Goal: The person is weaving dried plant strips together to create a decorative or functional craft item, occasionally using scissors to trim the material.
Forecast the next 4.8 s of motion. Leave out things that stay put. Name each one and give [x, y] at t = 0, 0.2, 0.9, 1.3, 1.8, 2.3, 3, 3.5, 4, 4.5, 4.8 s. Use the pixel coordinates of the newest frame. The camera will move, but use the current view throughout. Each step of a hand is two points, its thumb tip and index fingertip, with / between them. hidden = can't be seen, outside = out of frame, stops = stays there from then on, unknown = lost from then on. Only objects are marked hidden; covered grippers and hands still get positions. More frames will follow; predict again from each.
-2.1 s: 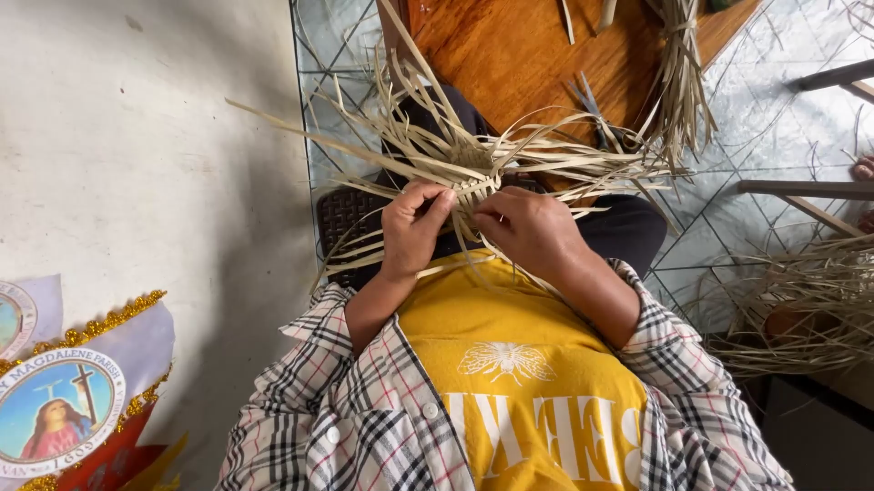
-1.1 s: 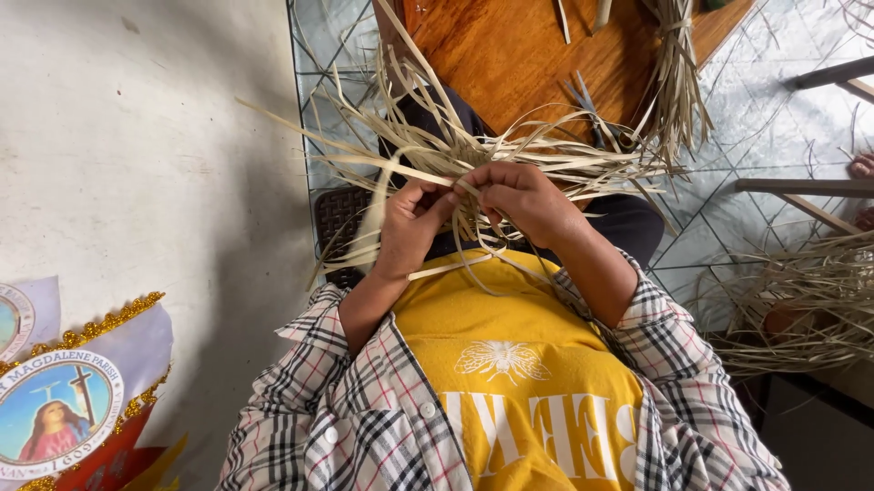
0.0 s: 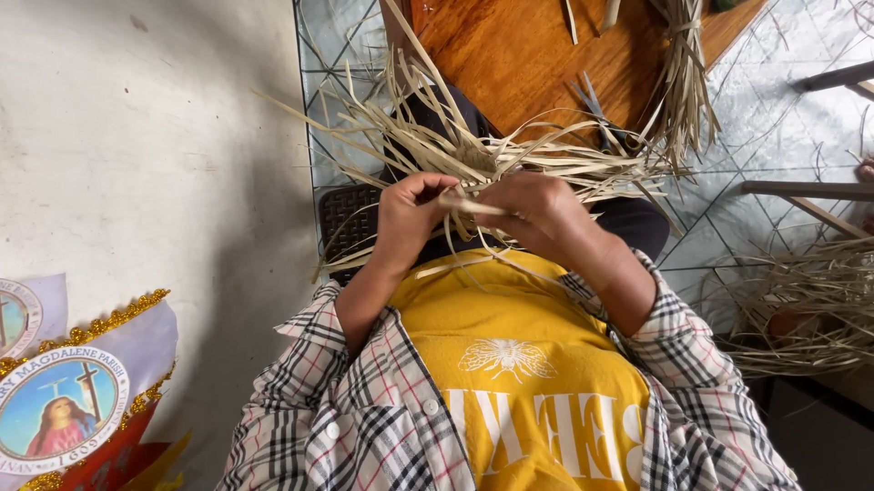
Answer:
left hand: [463, 189]/[461, 178] [458, 190]/[458, 181] [465, 186]/[464, 186] [469, 191]/[466, 183] [470, 189]/[467, 182] [472, 190]/[472, 198] [473, 196]/[469, 199] [465, 195]/[465, 193] [474, 200]/[471, 206] [476, 191]/[477, 183] [466, 177]/[469, 181]
right hand: [476, 218]/[475, 211] [473, 230]/[464, 225] [488, 235]/[483, 228] [477, 225]/[483, 220] [474, 224]/[467, 220] [479, 218]/[478, 206] [460, 190]/[459, 170] [477, 236]/[496, 231] [504, 217]/[511, 209] [479, 222]/[496, 221] [489, 218]/[492, 213]

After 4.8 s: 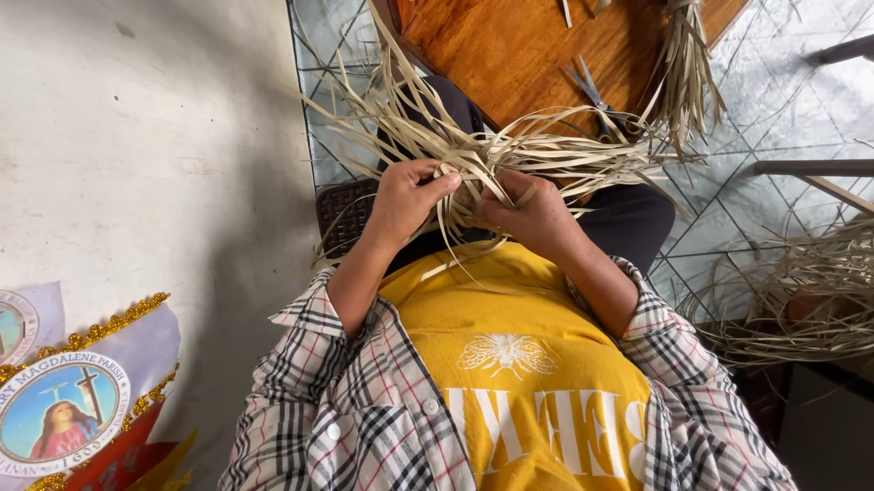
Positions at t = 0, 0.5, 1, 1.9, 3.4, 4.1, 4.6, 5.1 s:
left hand: [456, 170]/[461, 173] [477, 159]/[445, 182] [473, 147]/[453, 157] [475, 157]/[445, 165] [461, 161]/[466, 171] [472, 181]/[476, 179] [491, 177]/[488, 178] [478, 175]/[480, 182]
right hand: [484, 210]/[487, 205] [502, 207]/[491, 205] [452, 222]/[443, 211] [428, 204]/[427, 209] [502, 195]/[491, 187] [475, 226]/[479, 213] [492, 166]/[482, 167] [486, 167]/[486, 158]

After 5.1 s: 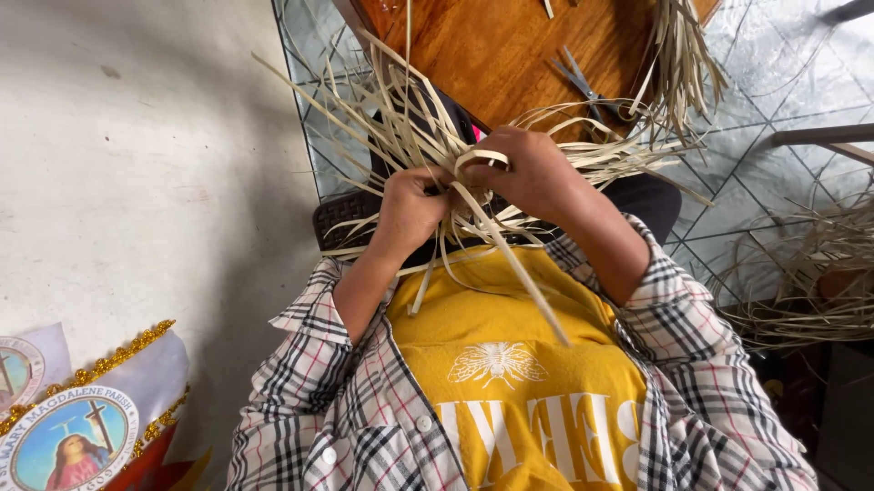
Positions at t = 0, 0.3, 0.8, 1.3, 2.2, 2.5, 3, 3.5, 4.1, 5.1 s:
partly woven dried-strip craft piece: [462, 177] [460, 177] [461, 177] [465, 187] [461, 178] [466, 177] [469, 177] [480, 170] [471, 177] [470, 172]
left hand: [462, 182]/[465, 188] [462, 186]/[464, 181] [464, 179]/[465, 185] [459, 190]/[460, 201] [470, 192]/[479, 178] [457, 181]/[464, 184] stops
right hand: [467, 173]/[468, 164] [454, 162]/[457, 154] [472, 190]/[474, 181] [456, 233]/[462, 230] [468, 188]/[468, 188] [480, 179]/[488, 160] [475, 235]/[483, 233] [492, 219]/[497, 198] [483, 217]/[492, 204] outside

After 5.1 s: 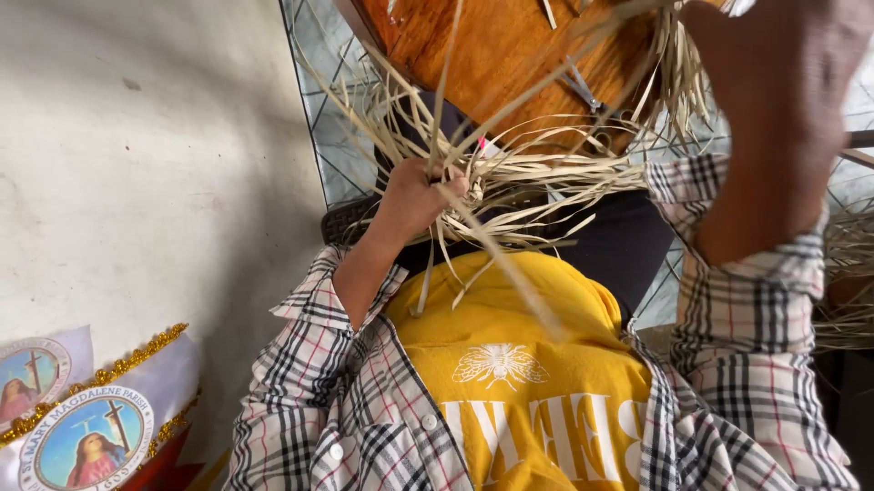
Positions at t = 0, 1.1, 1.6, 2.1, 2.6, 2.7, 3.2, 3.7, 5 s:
partly woven dried-strip craft piece: [474, 180] [461, 184] [459, 190] stops
left hand: [466, 182]/[465, 193] [466, 177]/[461, 183] [460, 186]/[452, 191] [469, 183]/[458, 200] [474, 198]/[464, 205] [469, 194]/[460, 201] [472, 204]/[463, 204] [472, 172]/[450, 204] [448, 302]/[467, 288]
right hand: [695, 3]/outside [465, 221]/[464, 217] [458, 240]/[459, 237] [452, 246]/[456, 242] [470, 176]/[467, 174] [462, 172]/[458, 170] [455, 179]/[437, 177] [438, 179]/[420, 141] [454, 186]/[453, 190]

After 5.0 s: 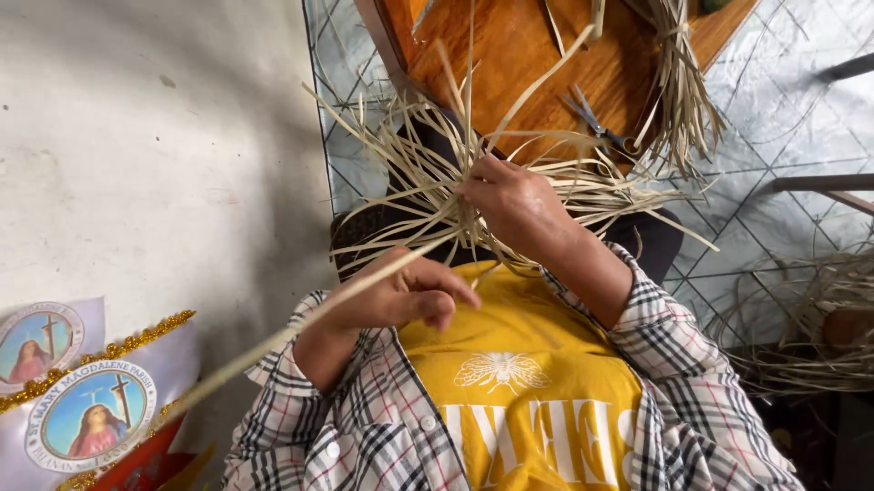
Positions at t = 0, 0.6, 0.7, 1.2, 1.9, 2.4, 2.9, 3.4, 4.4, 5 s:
partly woven dried-strip craft piece: [471, 202] [463, 201] [460, 204] [468, 199] [483, 187] [490, 187] [480, 190] [448, 204] [470, 230] [475, 224]
left hand: [457, 303]/[475, 292] [441, 204]/[443, 205] [444, 195]/[447, 196] [399, 128]/[408, 119] [467, 167]/[457, 142] [492, 174]/[458, 184] [477, 163]/[430, 183] [442, 209]/[421, 229] [457, 244]/[444, 257] [474, 243]/[468, 248]
right hand: [466, 197]/[465, 200] [458, 212]/[463, 210] [457, 212]/[460, 209] [460, 199]/[464, 192] [494, 159]/[486, 152] [470, 202]/[503, 182] [474, 226]/[502, 190] [483, 216]/[486, 217] [492, 220]/[482, 194] [477, 227]/[485, 169]

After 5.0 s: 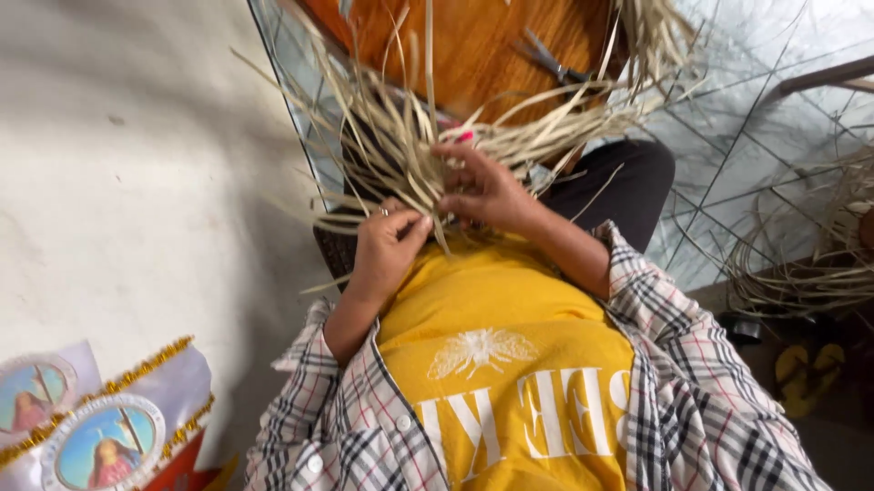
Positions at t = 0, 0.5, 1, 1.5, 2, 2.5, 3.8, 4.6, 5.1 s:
partly woven dried-strip craft piece: [434, 199] [428, 195] [441, 200] [435, 194] [438, 187] [444, 181] [441, 181] [449, 188] [456, 181]
left hand: [437, 219]/[433, 225] [434, 220]/[431, 231] [439, 220]/[422, 238] [433, 227]/[418, 246] [439, 222]/[441, 225] [433, 216]/[434, 222] [422, 190]/[420, 198] [442, 203]/[444, 201] [442, 196]/[445, 199]
right hand: [438, 202]/[433, 141] [432, 214]/[433, 194] [447, 157]/[447, 132] [426, 222]/[427, 206] [430, 204]/[437, 200] [435, 198]/[454, 201] [447, 195]/[448, 184] [455, 212]/[459, 210] [465, 202]/[463, 201]

